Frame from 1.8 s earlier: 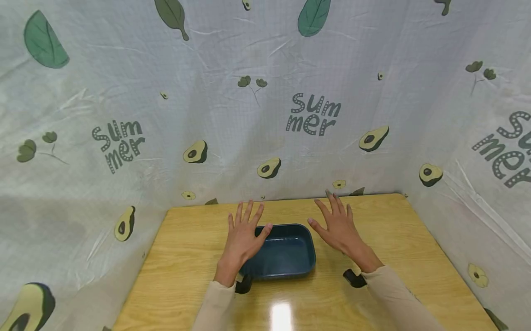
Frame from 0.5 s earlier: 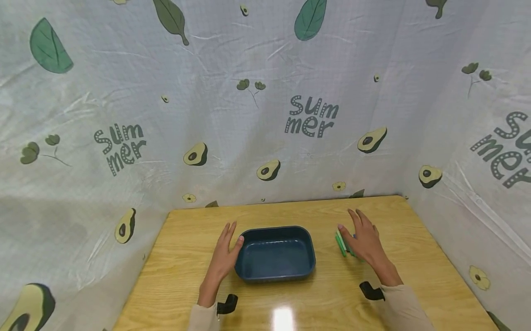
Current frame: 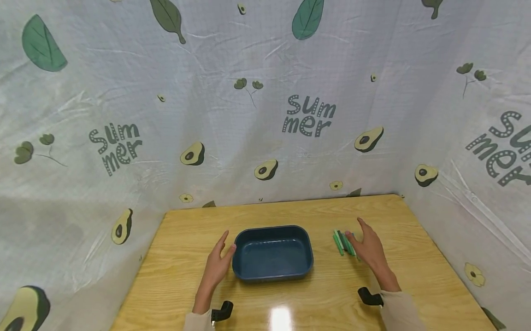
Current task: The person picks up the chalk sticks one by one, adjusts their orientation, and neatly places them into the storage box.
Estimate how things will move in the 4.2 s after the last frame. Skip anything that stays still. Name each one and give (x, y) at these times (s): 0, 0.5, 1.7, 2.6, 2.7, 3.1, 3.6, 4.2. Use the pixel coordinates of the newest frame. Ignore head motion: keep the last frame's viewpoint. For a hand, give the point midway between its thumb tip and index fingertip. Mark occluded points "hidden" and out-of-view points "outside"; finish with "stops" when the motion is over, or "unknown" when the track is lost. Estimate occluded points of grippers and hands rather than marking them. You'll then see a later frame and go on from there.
green chalk stick: hidden hidden hidden (356, 240) (355, 239) (351, 236) (335, 230) (312, 230)
left hand: (228, 238) (227, 245) (229, 249) stops
right hand: (349, 224) (356, 232) (359, 242) (355, 239) (354, 238) (349, 232) (334, 223) (310, 225)

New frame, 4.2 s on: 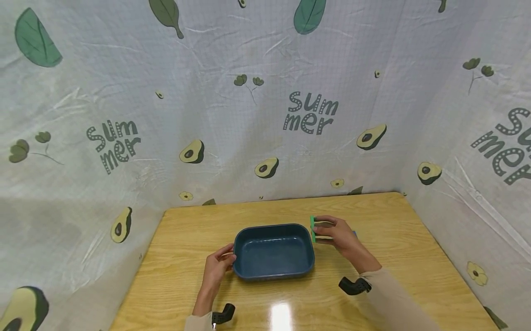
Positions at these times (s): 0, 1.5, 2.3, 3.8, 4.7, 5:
green chalk stick: (313, 229) (262, 250) (244, 262) stops
right hand: (311, 223) (259, 245) (258, 247) (318, 229) (348, 228) (356, 231)

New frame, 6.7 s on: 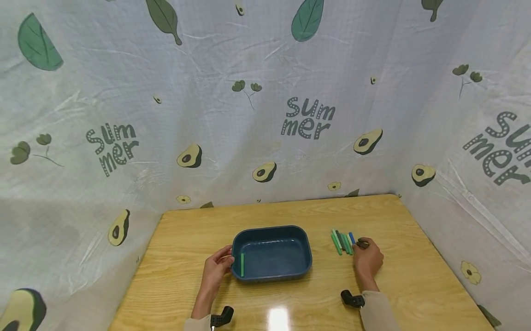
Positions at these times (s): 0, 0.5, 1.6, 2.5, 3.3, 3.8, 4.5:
blue chalk stick: (353, 240) (357, 237) (348, 236) (318, 231) (285, 236) (270, 242) (258, 255)
right hand: (354, 241) (357, 239) (346, 232) (316, 227) (282, 231) (267, 238) (255, 250)

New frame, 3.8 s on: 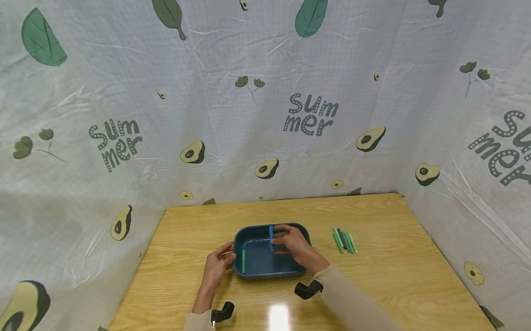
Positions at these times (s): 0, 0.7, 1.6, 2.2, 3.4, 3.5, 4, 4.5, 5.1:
blue chalk stick: (271, 238) (260, 250) (246, 261) stops
right hand: (269, 234) (257, 245) (256, 247) (269, 234) (328, 229) (332, 230) (348, 232) (353, 238) (353, 241)

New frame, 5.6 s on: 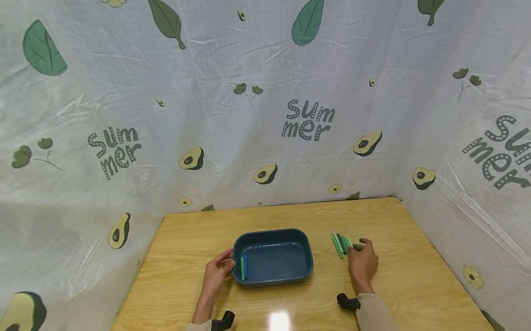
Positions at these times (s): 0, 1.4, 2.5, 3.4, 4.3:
pale green chalk stick: (350, 244) (353, 242) (338, 231) (312, 231) (279, 241)
right hand: (353, 242) (353, 239) (337, 226) (311, 225) (277, 236)

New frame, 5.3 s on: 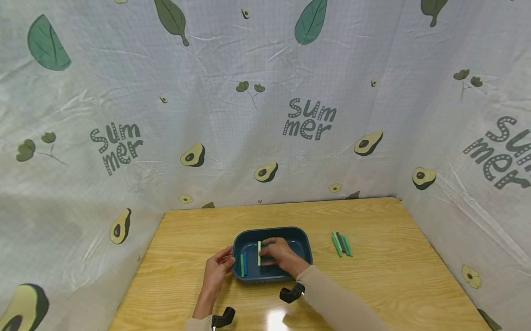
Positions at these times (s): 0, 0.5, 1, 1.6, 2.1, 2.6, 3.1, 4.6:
pale green chalk stick: (259, 253) (256, 260) (252, 262) stops
right hand: (257, 248) (254, 254) (257, 247) (281, 230) (301, 223) (323, 225) (340, 226) (348, 239)

